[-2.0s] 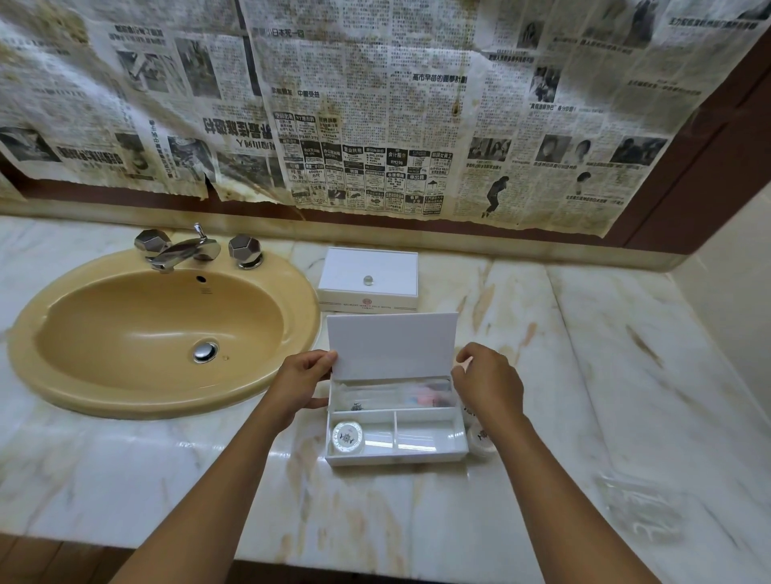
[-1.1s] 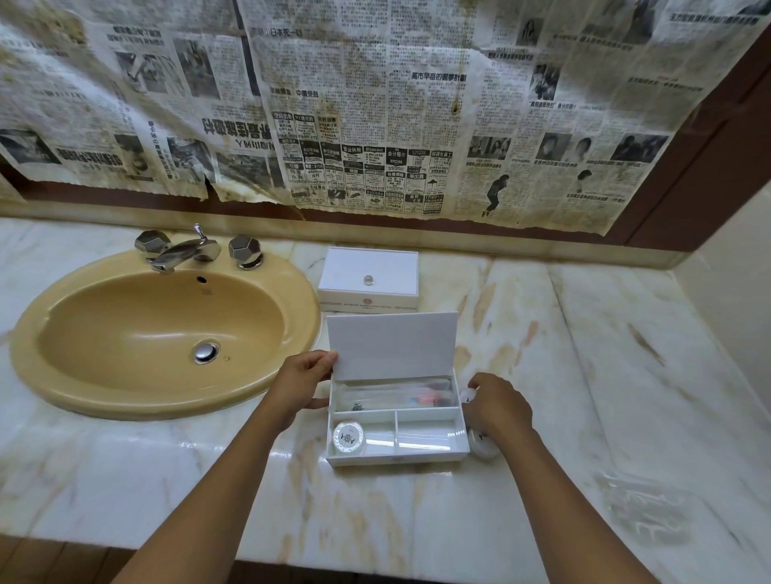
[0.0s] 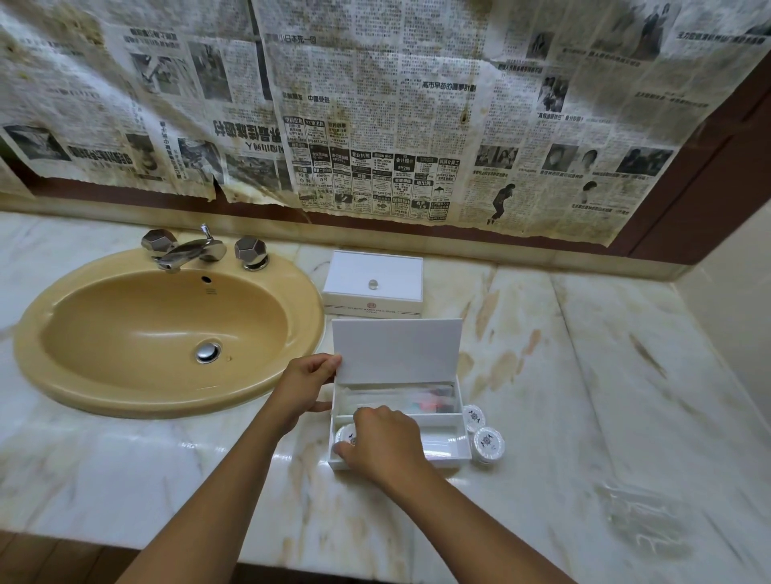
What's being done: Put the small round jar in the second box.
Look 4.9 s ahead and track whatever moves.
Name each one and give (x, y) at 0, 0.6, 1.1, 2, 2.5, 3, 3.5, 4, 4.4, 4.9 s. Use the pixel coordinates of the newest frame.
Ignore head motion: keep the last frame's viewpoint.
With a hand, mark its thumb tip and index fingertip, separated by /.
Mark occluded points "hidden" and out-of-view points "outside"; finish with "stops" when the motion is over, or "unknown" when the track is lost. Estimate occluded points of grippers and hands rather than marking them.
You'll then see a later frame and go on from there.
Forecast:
small round white jar: (472, 418) (472, 418) (472, 418) (470, 413) (475, 406) (437, 369) (358, 431) (349, 439) stops
right hand: (341, 435)/(360, 425) (341, 440)/(358, 433) (392, 380)/(407, 390) (475, 415)/(472, 397) (471, 409)/(481, 400) (419, 374)/(436, 356) (347, 434)/(361, 410) (342, 436)/(356, 426) (385, 398)/(389, 388) (454, 398)/(464, 379)

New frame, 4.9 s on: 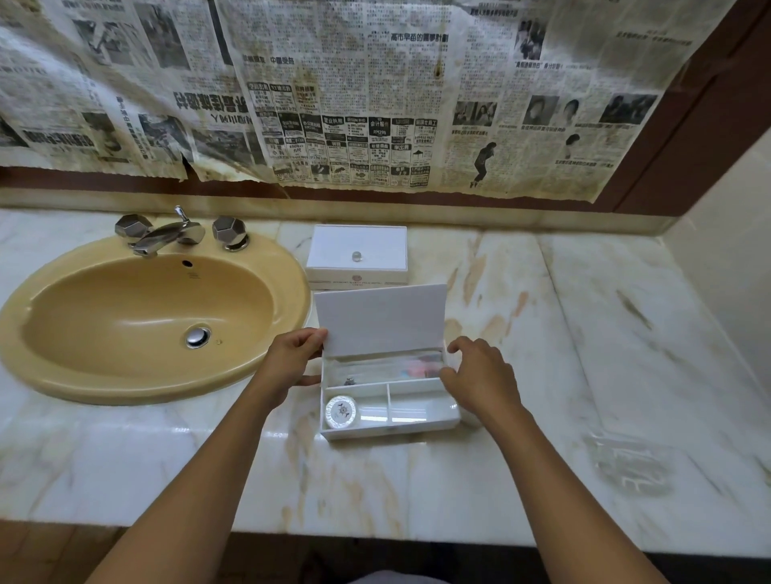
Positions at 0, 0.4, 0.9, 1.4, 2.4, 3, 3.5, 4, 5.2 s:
small round white jar: (470, 400) (469, 400) (471, 396) (472, 390) (368, 412) (366, 413) (364, 413) (372, 412) (372, 412)
small round white jar: hidden hidden hidden (466, 391) (466, 391) (466, 391) (466, 391) (466, 391) (417, 344)
right hand: (442, 363)/(451, 344) (462, 415)/(460, 378) (463, 415)/(460, 382) (474, 416)/(473, 370) (372, 405)/(361, 401) (383, 397)/(373, 389) (367, 385)/(362, 382) (457, 348)/(447, 338) (409, 350)/(412, 329)

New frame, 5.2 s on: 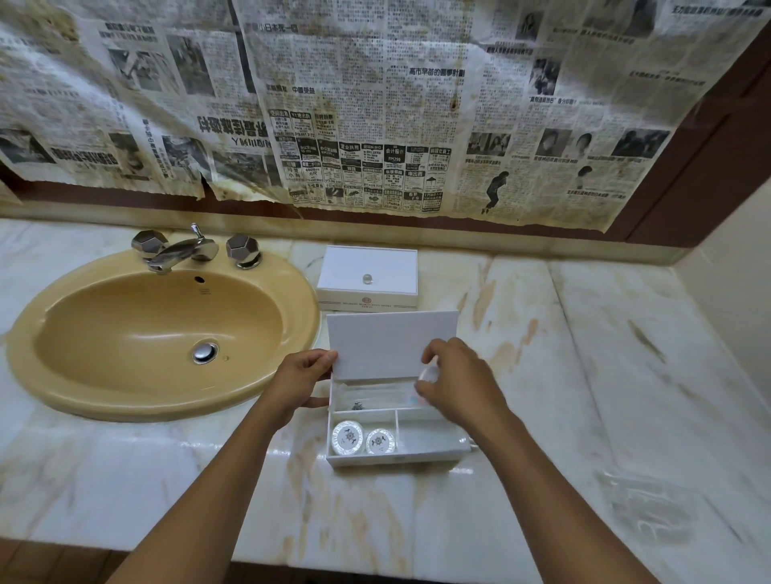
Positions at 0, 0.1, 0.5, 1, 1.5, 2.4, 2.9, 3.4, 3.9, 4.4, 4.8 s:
small round white jar: (429, 376) (408, 383) (374, 432) (375, 436) (373, 429) (376, 429) (376, 429) (376, 429) hidden hidden hidden
small round white jar: hidden hidden (477, 424) (477, 424) (477, 424) (477, 424) (475, 419) (463, 374) (374, 412) (372, 425) (372, 426)
left hand: (334, 352)/(344, 362) (334, 352)/(344, 363) (333, 352)/(343, 364) (339, 369)/(345, 365) (350, 387)/(337, 345) (353, 394)/(331, 332) (346, 403)/(334, 352) (347, 401)/(335, 348) (343, 406)/(341, 360) stops
right hand: (420, 379)/(423, 357) (394, 395)/(396, 371) (378, 425)/(367, 408) (366, 433)/(371, 421) (388, 445)/(376, 441) (482, 404)/(482, 380) (471, 431)/(473, 403) (446, 376)/(462, 356) (360, 414)/(380, 404) (365, 419)/(376, 402) (370, 414)/(375, 403)

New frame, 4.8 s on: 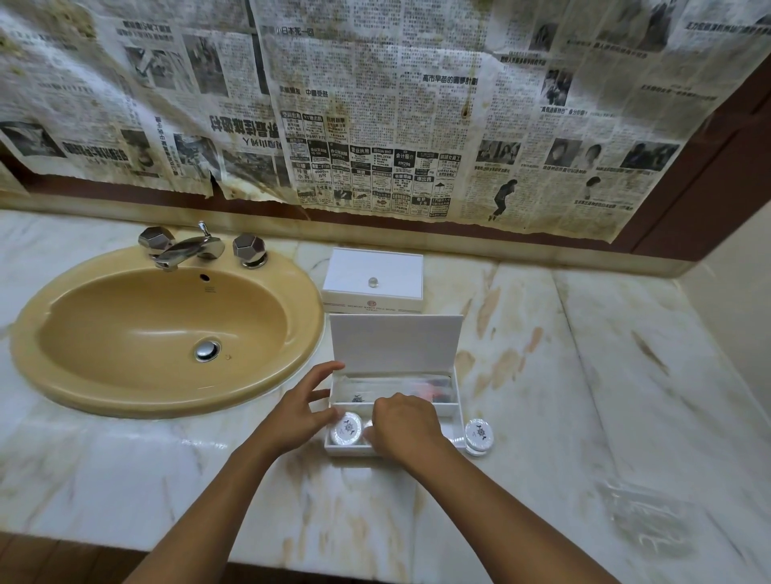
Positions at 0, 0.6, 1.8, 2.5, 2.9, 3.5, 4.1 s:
small round white jar: (478, 435) hidden (459, 380) (377, 429) stops
right hand: (374, 418)/(378, 407) (433, 383)/(438, 384) (442, 380)/(452, 360) (372, 422)/(371, 409) (386, 426)/(377, 429) (408, 391)/(402, 388) (472, 431)/(469, 404)

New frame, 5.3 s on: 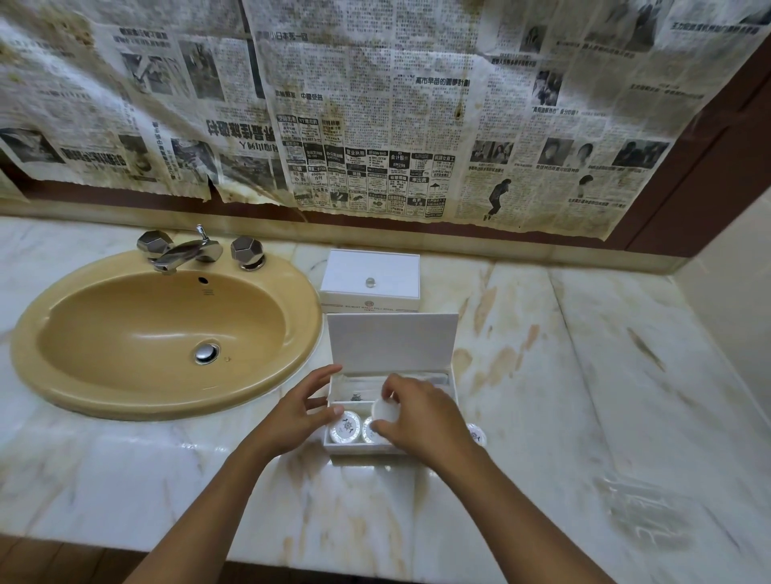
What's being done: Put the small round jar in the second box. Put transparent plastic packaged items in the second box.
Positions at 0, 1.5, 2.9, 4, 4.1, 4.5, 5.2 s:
open white compartment box: (393, 395) (392, 395) (393, 395) (401, 399) (408, 401) (423, 402) (437, 403)
small round white jar: (385, 413) (377, 429) (377, 429) hidden hidden hidden hidden
small round white jar: (475, 436) hidden (405, 393) (384, 427) (418, 431) stops
left hand: (342, 408)/(344, 368) (342, 409)/(343, 369) (344, 409)/(346, 369) (352, 412)/(356, 373) (359, 412)/(363, 373) (377, 412)/(382, 372) (391, 410)/(398, 370)
right hand: (373, 419)/(383, 394) (476, 399)/(468, 378) (396, 396)/(401, 372) (393, 417)/(394, 415) (401, 417)/(402, 414) (421, 424)/(423, 420) (479, 408)/(473, 402)

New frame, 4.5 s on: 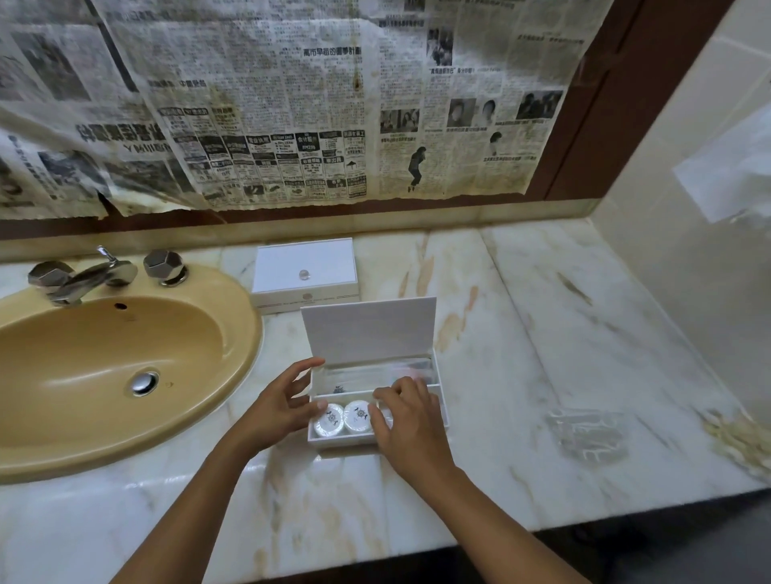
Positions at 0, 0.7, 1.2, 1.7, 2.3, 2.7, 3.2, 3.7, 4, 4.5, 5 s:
open white compartment box: (375, 384) (387, 382) (393, 382) (395, 382) (368, 389) (341, 396) stops
pile of clear plastic packets: (587, 434) (587, 434) (587, 434) (577, 427) (471, 413) (443, 406) (444, 398) stops
clear plastic packet: hidden hidden hidden hidden hidden hidden hidden (418, 381) (402, 355) (365, 423) (365, 427)
left hand: (330, 405)/(328, 363) (343, 399)/(343, 358) (348, 399)/(350, 358) (350, 399)/(352, 358) (317, 411)/(324, 368) (291, 418)/(295, 380) (286, 410)/(296, 379) stops
right hand: (374, 406)/(376, 402) (426, 378)/(421, 374) (525, 396)/(534, 382) (519, 410)/(533, 397) (443, 402)/(439, 385) (416, 394)/(414, 373) (431, 397)/(419, 385) (423, 372)/(417, 365) (394, 350)/(389, 343) (371, 428)/(364, 428) (355, 411)/(354, 421)

